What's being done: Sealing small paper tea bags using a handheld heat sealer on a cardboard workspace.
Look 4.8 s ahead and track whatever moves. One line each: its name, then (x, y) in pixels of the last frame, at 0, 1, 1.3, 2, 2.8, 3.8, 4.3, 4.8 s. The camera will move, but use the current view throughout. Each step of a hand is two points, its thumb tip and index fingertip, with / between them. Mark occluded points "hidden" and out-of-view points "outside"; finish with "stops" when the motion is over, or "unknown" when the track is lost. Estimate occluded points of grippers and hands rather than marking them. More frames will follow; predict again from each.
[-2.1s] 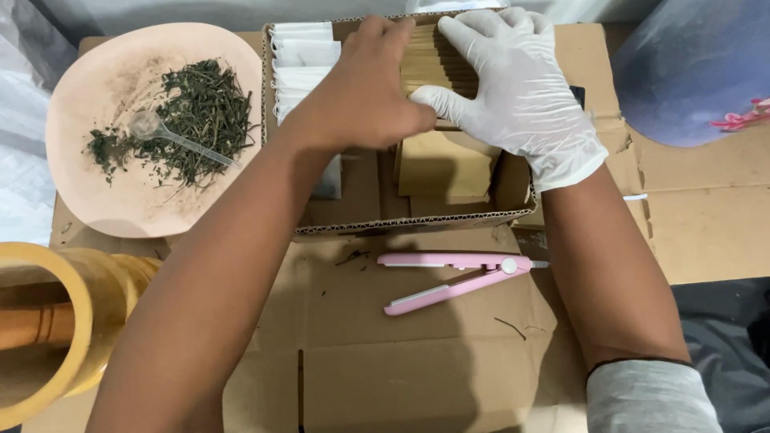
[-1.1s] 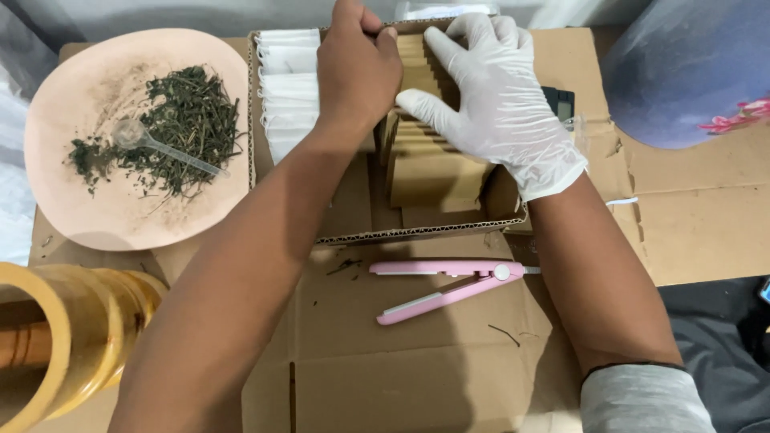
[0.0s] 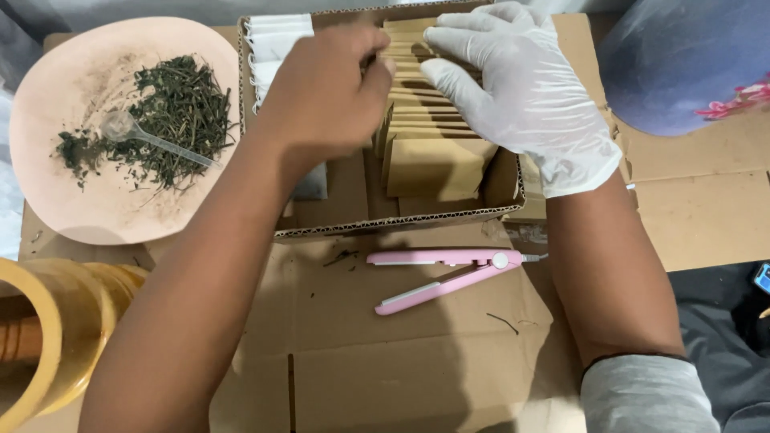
left hand: (385, 63)/(394, 45) (387, 174)/(390, 115) (390, 163)/(388, 100) (380, 150)/(377, 87) (386, 156)/(391, 107) (393, 175)/(391, 119) (403, 168)/(378, 76) (410, 31)/(390, 33)
right hand: (427, 72)/(426, 40) (428, 132)/(420, 84) (429, 144)/(417, 73) (428, 145)/(419, 75) (425, 144)/(414, 77) (464, 153)/(401, 67) (450, 194)/(417, 59) (444, 187)/(421, 49)

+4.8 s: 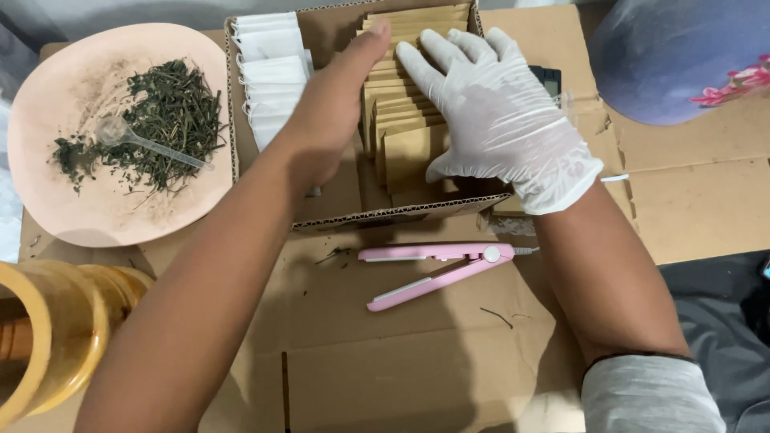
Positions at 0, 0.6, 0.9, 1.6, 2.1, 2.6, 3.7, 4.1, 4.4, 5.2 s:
white paper tea bag: (272, 142) (272, 142) (272, 142) (272, 142) (272, 142) (272, 142) (272, 142) (272, 142) (239, 153) (248, 153)
left hand: (385, 28)/(373, 33) (361, 22)/(365, 13) (363, 23)/(365, 9) (368, 32)/(372, 13) (357, 35)/(366, 18) (385, 44)/(392, 27) (287, 139)/(285, 129) (268, 126)/(256, 105) (269, 163)/(261, 131) (266, 155)/(260, 129)
right hand: (434, 185)/(404, 47) (434, 189)/(404, 44) (428, 191)/(402, 48) (420, 185)/(396, 55) (420, 182)/(394, 48) (428, 182)/(396, 48) (352, 133)/(336, 117) (321, 160)/(292, 141) (307, 143)/(309, 145) (320, 128)/(322, 131)

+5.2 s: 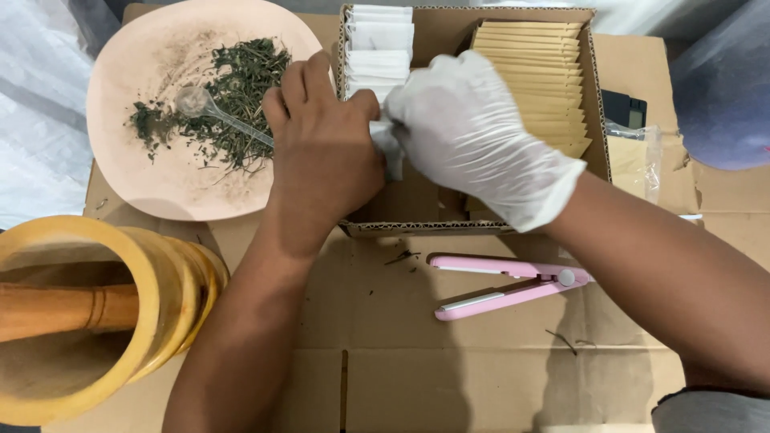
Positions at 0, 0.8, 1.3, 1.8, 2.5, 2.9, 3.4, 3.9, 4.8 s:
pink handheld heat sealer: (513, 280) (513, 280) (513, 280) (490, 282) (584, 154) (545, 146) (520, 148) (497, 159) (502, 160)
white paper tea bag: (386, 144) (477, 157) (477, 158) (464, 150) (462, 153) (452, 156) (452, 161) (451, 175) (456, 162)
left hand: (365, 146)/(365, 119) (449, 178)/(422, 189) (436, 175)/(427, 196) (430, 170)/(423, 185) (436, 174)/(434, 184) (427, 171)/(423, 182) (430, 175)/(426, 177) (453, 177)/(422, 178) (428, 171)/(425, 162)
right hand: (412, 125)/(411, 128) (504, 159)/(510, 137) (533, 270)/(540, 248) (491, 323)/(479, 264) (553, 217)/(528, 121) (499, 187)/(491, 118) (485, 183)/(482, 112) (465, 180)/(451, 142) (464, 195)/(458, 138)

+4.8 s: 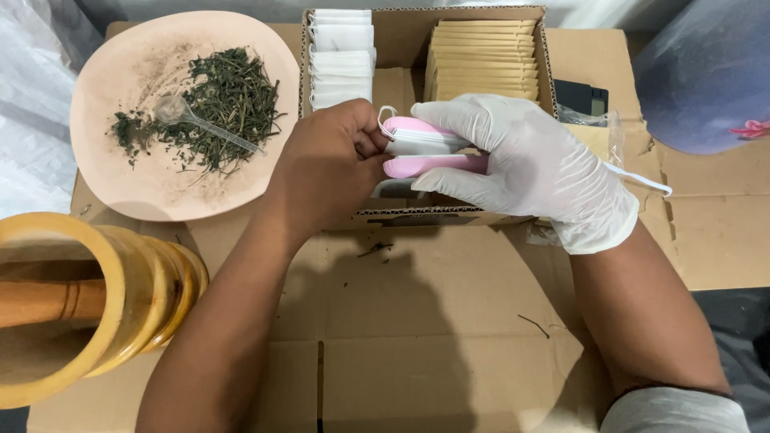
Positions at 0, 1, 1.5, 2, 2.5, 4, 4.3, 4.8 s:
pink handheld heat sealer: (451, 148) (437, 141) (425, 144) (450, 135) (450, 120) (440, 129) stops
white paper tea bag: (414, 154) (405, 161) (407, 151) (408, 140) (406, 133) (406, 134) (408, 138) (406, 154)
left hand: (389, 164)/(385, 155) (384, 164)/(395, 113) (418, 150)/(405, 152) (391, 152)/(389, 118) (380, 151)/(374, 107) (365, 152)/(367, 102) stops
right hand: (416, 183)/(407, 128) (420, 165)/(416, 108) (416, 166)/(410, 111) (444, 158)/(410, 106) (439, 143)/(438, 88) (429, 150)/(438, 64) (428, 151)/(437, 65) (427, 153)/(434, 72)

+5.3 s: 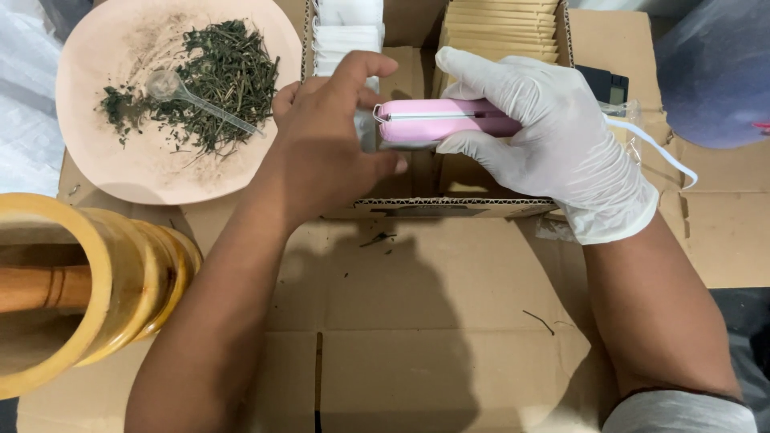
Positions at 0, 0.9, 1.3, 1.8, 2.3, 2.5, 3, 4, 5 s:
pink handheld heat sealer: (454, 119) (454, 117) (452, 119) (452, 120) (451, 123) (453, 123) (448, 120) (448, 134) (453, 132)
left hand: (405, 166)/(393, 79) (386, 141)/(390, 78) (390, 143)/(388, 79) (393, 149)/(386, 77) (421, 150)/(412, 126) (418, 145)/(407, 122) (417, 145)/(403, 120) (426, 172)/(404, 117) (421, 179)/(422, 162)
right hand: (437, 137)/(446, 56) (436, 140)/(448, 52) (438, 137)/(444, 58) (436, 139)/(443, 66) (443, 136)/(445, 70) (447, 153)/(457, 70) (443, 129)/(467, 108) (446, 149)/(470, 124) (456, 139)/(473, 118)

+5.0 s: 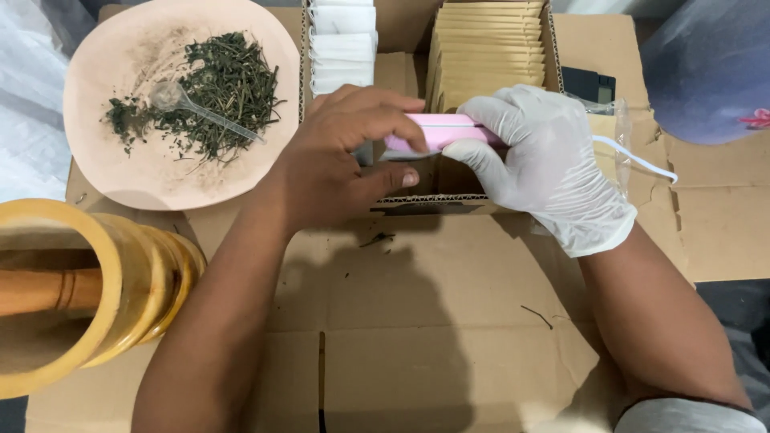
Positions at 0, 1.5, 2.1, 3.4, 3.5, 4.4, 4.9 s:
right hand: (448, 138)/(465, 118) (440, 146)/(463, 130) (441, 148)/(458, 128) (440, 158)/(457, 133) stops

